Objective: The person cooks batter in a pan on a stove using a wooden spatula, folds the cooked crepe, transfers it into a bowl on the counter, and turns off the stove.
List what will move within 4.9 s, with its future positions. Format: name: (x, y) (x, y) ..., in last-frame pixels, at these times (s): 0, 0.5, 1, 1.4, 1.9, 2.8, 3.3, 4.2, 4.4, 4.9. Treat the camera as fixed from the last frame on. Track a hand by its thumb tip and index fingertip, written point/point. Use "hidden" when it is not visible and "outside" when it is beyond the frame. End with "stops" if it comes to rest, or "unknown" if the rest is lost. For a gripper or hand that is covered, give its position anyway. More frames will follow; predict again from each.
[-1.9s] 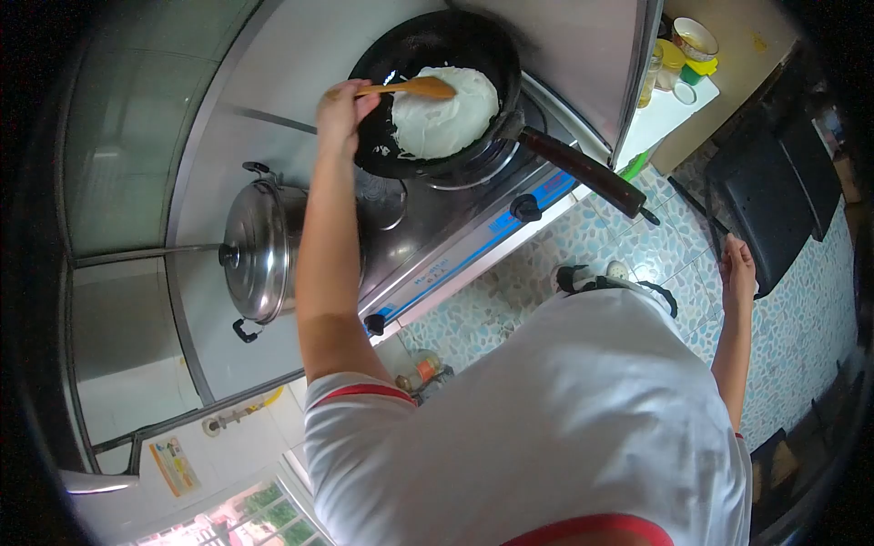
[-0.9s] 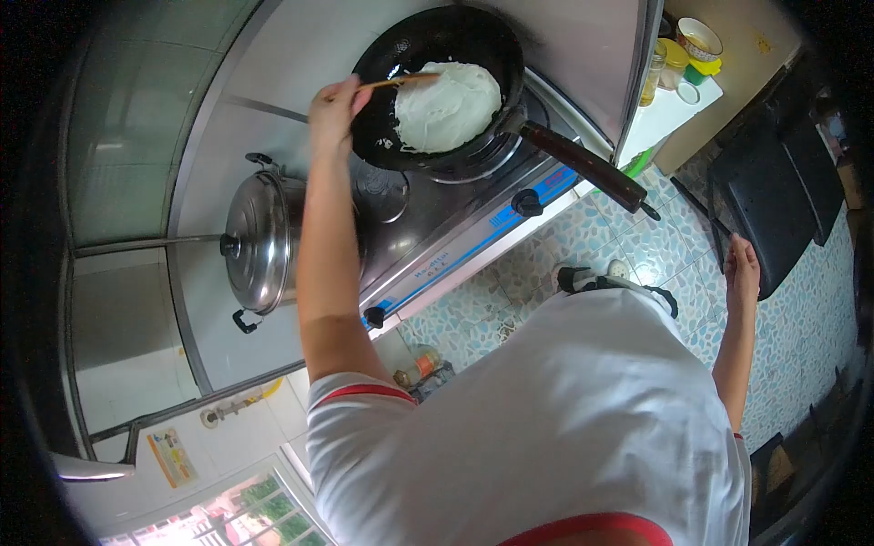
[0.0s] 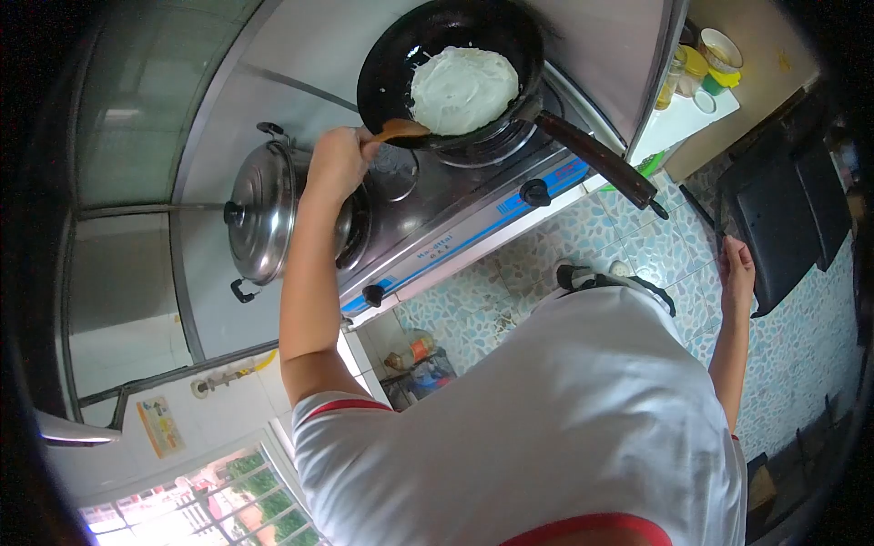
wooden spatula: (389, 132) (405, 136) (423, 138) (420, 59) (418, 117) (452, 113) (440, 119) (401, 136) (368, 104) (435, 126)
left hand: (375, 143)/(371, 139) (394, 148)/(389, 145) (396, 144)/(389, 146) (408, 74)/(407, 76) (386, 129)/(391, 120) (437, 129)/(433, 132) (418, 140)/(414, 146) (368, 143)/(370, 143) (349, 115)/(349, 114) (412, 140)/(407, 144)
right hand: (729, 238)/(726, 243) (727, 238)/(725, 248) (731, 241)/(728, 250) (721, 223)/(718, 230) (731, 236)/(728, 242) (731, 241)/(729, 249) (725, 231)/(723, 237) (715, 219)/(713, 221) (711, 215)/(708, 218) (721, 230)/(718, 234)

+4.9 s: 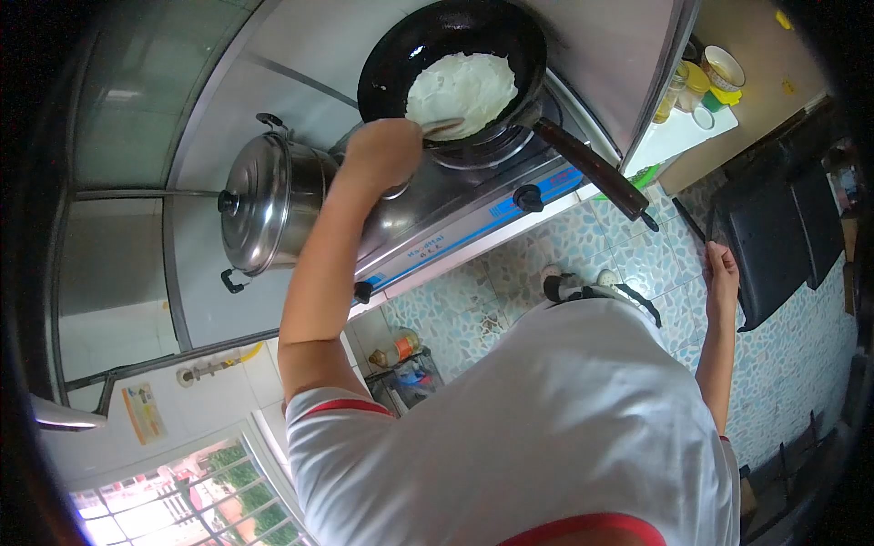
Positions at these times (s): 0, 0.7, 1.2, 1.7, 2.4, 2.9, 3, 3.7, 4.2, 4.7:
wooden spatula: (434, 127) (468, 99) (369, 109) (368, 89) (435, 106) (394, 90) (385, 100) (418, 108) (429, 79) (426, 74)
pale round crepe: (462, 96) (469, 95) (460, 99) (451, 97) (476, 103) (455, 78) (454, 78) (455, 69) (467, 52) (457, 68)
left hand: (410, 139)/(405, 143) (439, 101)/(433, 102) (347, 122)/(354, 113) (346, 95)/(350, 84) (406, 114)/(413, 107) (366, 105)/(373, 97) (357, 115)/(364, 109) (399, 130)/(395, 130) (425, 91)/(416, 89) (397, 96)/(397, 91)

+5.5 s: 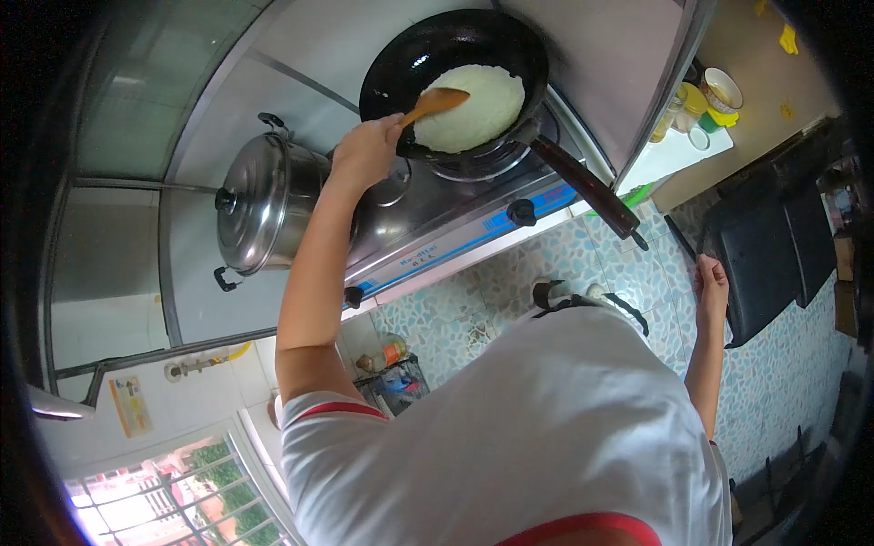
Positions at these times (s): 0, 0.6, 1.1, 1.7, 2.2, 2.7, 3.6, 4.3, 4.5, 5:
wooden spatula: (425, 106) (441, 87) (407, 131) (386, 125) (391, 163) (376, 209) (376, 162) (342, 136) (363, 138) (389, 135)
left hand: (399, 130)/(401, 119) (423, 92)/(421, 88) (372, 138)/(382, 133) (351, 160)/(378, 167) (382, 203)/(374, 187) (353, 246)/(349, 232) (381, 206)/(373, 189) (332, 168)/(324, 152) (339, 158)/(339, 140) (377, 182)/(369, 160)
right hand: (702, 257)/(701, 264) (695, 255)/(692, 259) (699, 258)/(696, 260) (684, 245)/(675, 247) (610, 184)/(583, 168) stops

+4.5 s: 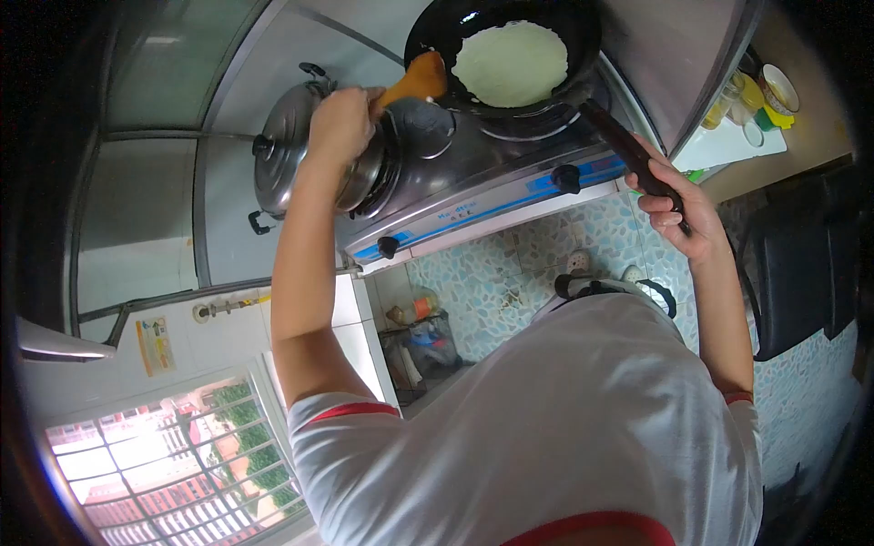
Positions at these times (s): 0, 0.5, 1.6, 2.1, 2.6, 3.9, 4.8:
wooden spatula: (404, 87) (431, 86) (429, 171) (473, 82) (466, 43) (517, 78) (473, 69)
pale round crepe: (511, 64) (511, 64) (511, 64) (512, 63) (494, 54) (526, 66) (513, 64)
left hand: (378, 106)/(379, 89) (416, 131)/(409, 109) (421, 212)/(414, 195) (452, 100)/(451, 90) (451, 49)/(453, 52) (492, 83)/(491, 77) (447, 66)/(449, 64)
right hand: (656, 161)/(634, 136) (657, 164)/(635, 137) (653, 168)/(632, 139) (653, 165)/(632, 148) (664, 168)/(637, 163) (668, 178)/(642, 173) (666, 177)/(641, 172)

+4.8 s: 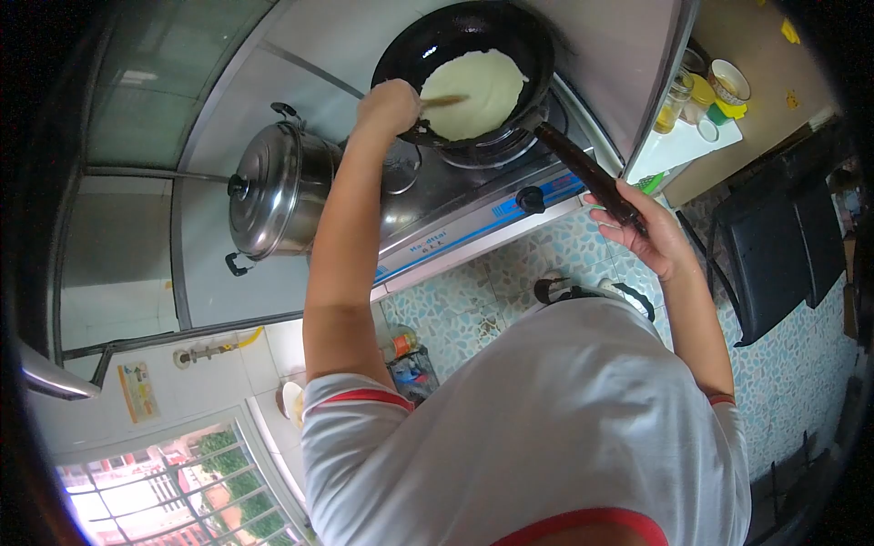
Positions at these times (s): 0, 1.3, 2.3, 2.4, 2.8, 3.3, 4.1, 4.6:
wooden spatula: (436, 102) (403, 86) (417, 83) (434, 67) (476, 108) (407, 102) (432, 101) (437, 82)
pale round crepe: (472, 94) (468, 91) (462, 76) (465, 75) (487, 92) (479, 83) stops
left hand: (412, 101)/(413, 99) (387, 96)/(387, 91) (400, 93)/(402, 89) (418, 81)/(418, 77) (449, 114)/(454, 110) (386, 117)/(388, 111) (408, 103)/(410, 106) (423, 89)/(420, 86)

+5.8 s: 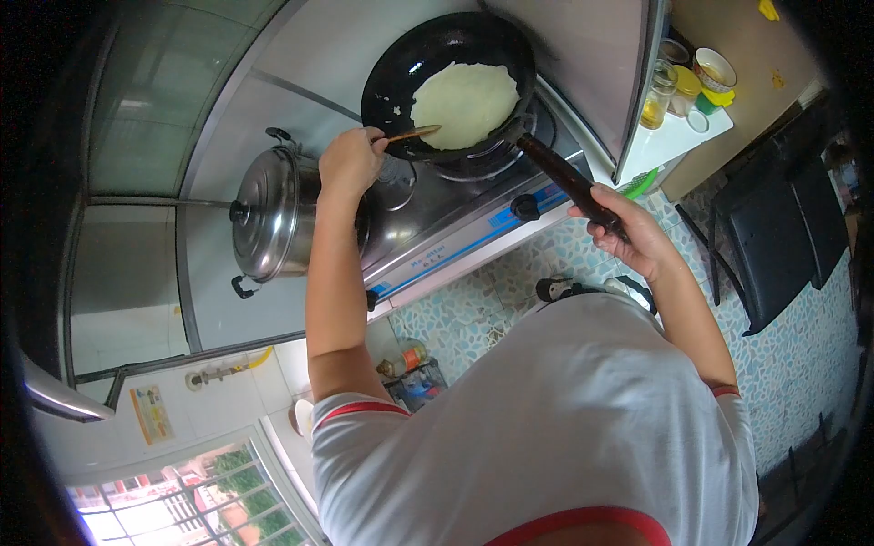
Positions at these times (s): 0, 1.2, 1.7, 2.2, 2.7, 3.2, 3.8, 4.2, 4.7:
wooden spatula: (407, 135) (452, 108) (430, 148) (433, 113) (421, 110) (408, 114) (412, 123) (430, 136) (410, 83)
pale round crepe: (464, 105) (463, 95) (459, 92) (461, 82) (465, 83) (464, 87) (469, 96) (457, 107) (455, 93)
left hand: (385, 139)/(379, 136) (429, 119)/(428, 116) (409, 157)/(407, 158) (407, 115)/(404, 118) (391, 112)/(388, 117) (380, 123)/(374, 124) (380, 131)/(380, 126) (403, 145)/(406, 138) (398, 97)/(398, 95)

